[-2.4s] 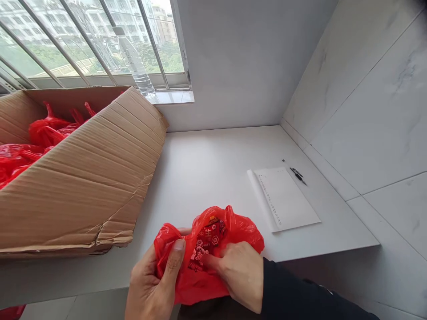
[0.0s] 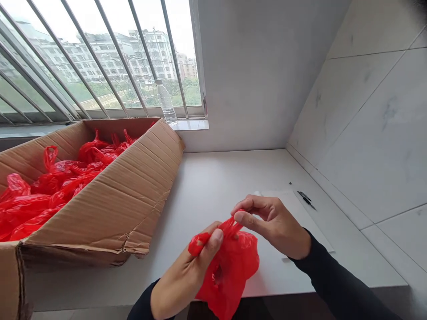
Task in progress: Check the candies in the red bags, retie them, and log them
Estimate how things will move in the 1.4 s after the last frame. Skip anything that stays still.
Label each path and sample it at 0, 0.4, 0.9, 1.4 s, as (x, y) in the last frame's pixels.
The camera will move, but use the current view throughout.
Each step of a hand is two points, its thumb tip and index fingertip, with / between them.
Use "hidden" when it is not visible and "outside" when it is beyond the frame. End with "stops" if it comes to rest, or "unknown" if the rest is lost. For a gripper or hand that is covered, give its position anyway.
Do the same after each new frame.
red plastic bag of candies: (227, 267) (214, 259) (226, 264) (223, 254)
left hand: (218, 226)/(233, 233) (221, 242)/(216, 247) (205, 240)/(220, 229) (188, 265)/(196, 237)
right hand: (236, 219)/(234, 223) (224, 277)/(221, 270) (219, 233)/(207, 230) (244, 209)/(243, 216)

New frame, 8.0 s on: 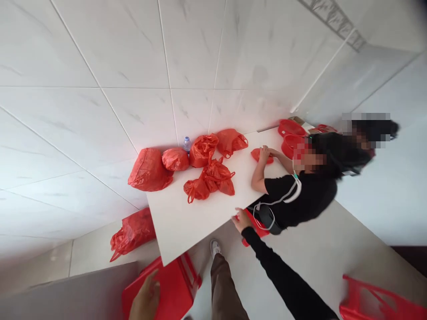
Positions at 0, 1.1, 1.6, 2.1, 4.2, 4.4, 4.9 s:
bunch of tied red bags: (210, 180) (210, 187) (210, 190) (209, 193) hidden hidden hidden
right hand: (232, 217)/(234, 212) (222, 178)/(218, 176) (219, 182)/(215, 179) (225, 189)/(219, 182) unknown

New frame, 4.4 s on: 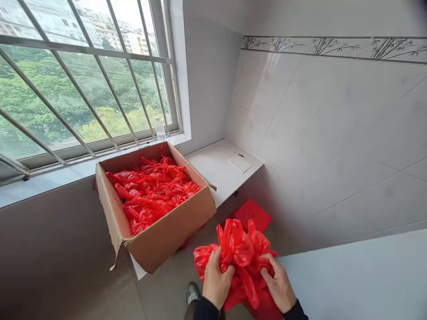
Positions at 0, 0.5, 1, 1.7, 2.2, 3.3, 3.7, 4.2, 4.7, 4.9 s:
bunch of tied red bags: (237, 262) (241, 195) (235, 179) (206, 161) (212, 154) stops
left hand: (231, 269)/(232, 254) (233, 188)/(234, 182) (227, 171)/(226, 167) (208, 157)/(204, 160) unknown
right hand: (260, 267)/(257, 264) (250, 187)/(249, 188) (243, 172)/(244, 173) (214, 154)/(212, 154) (235, 169)/(230, 164) (236, 177)/(234, 176) (236, 177)/(236, 177) (237, 177)/(234, 175) (235, 176)/(232, 176) (230, 167)/(229, 168)

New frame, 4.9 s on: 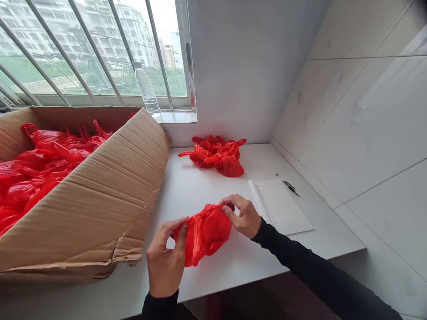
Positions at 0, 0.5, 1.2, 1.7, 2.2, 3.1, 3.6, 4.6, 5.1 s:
red plastic bag of candies: (206, 233) (212, 211) (222, 211) (212, 220) (212, 228) (220, 229) (226, 220) (231, 233) (225, 224)
left hand: (186, 227)/(188, 222) (189, 209)/(186, 209) (195, 211)/(190, 205) (179, 227)/(185, 220) (171, 245)/(183, 248) (193, 228)/(191, 211) (203, 230)/(201, 216) (252, 206)/(247, 208) (221, 195)/(221, 196)
right hand: (225, 208)/(220, 210) (231, 192)/(228, 191) (252, 212)/(245, 207) (232, 212)/(227, 192) (231, 226)/(224, 227) (234, 223)/(229, 225) (243, 210)/(236, 211) (240, 203)/(227, 193) (237, 219)/(232, 220)

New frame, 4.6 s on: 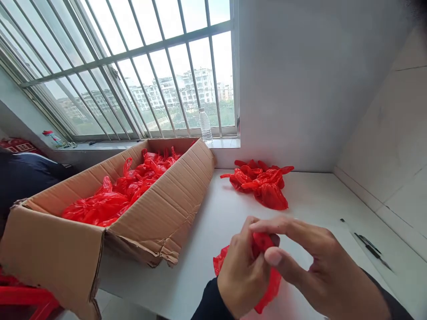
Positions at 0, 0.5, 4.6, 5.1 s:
red plastic bag of candies: (252, 269) (249, 257) hidden (170, 140)
left hand: (283, 249)/(278, 250) (249, 225)/(251, 225) unknown
right hand: (263, 241)/(252, 226) (261, 257)/(256, 256) unknown

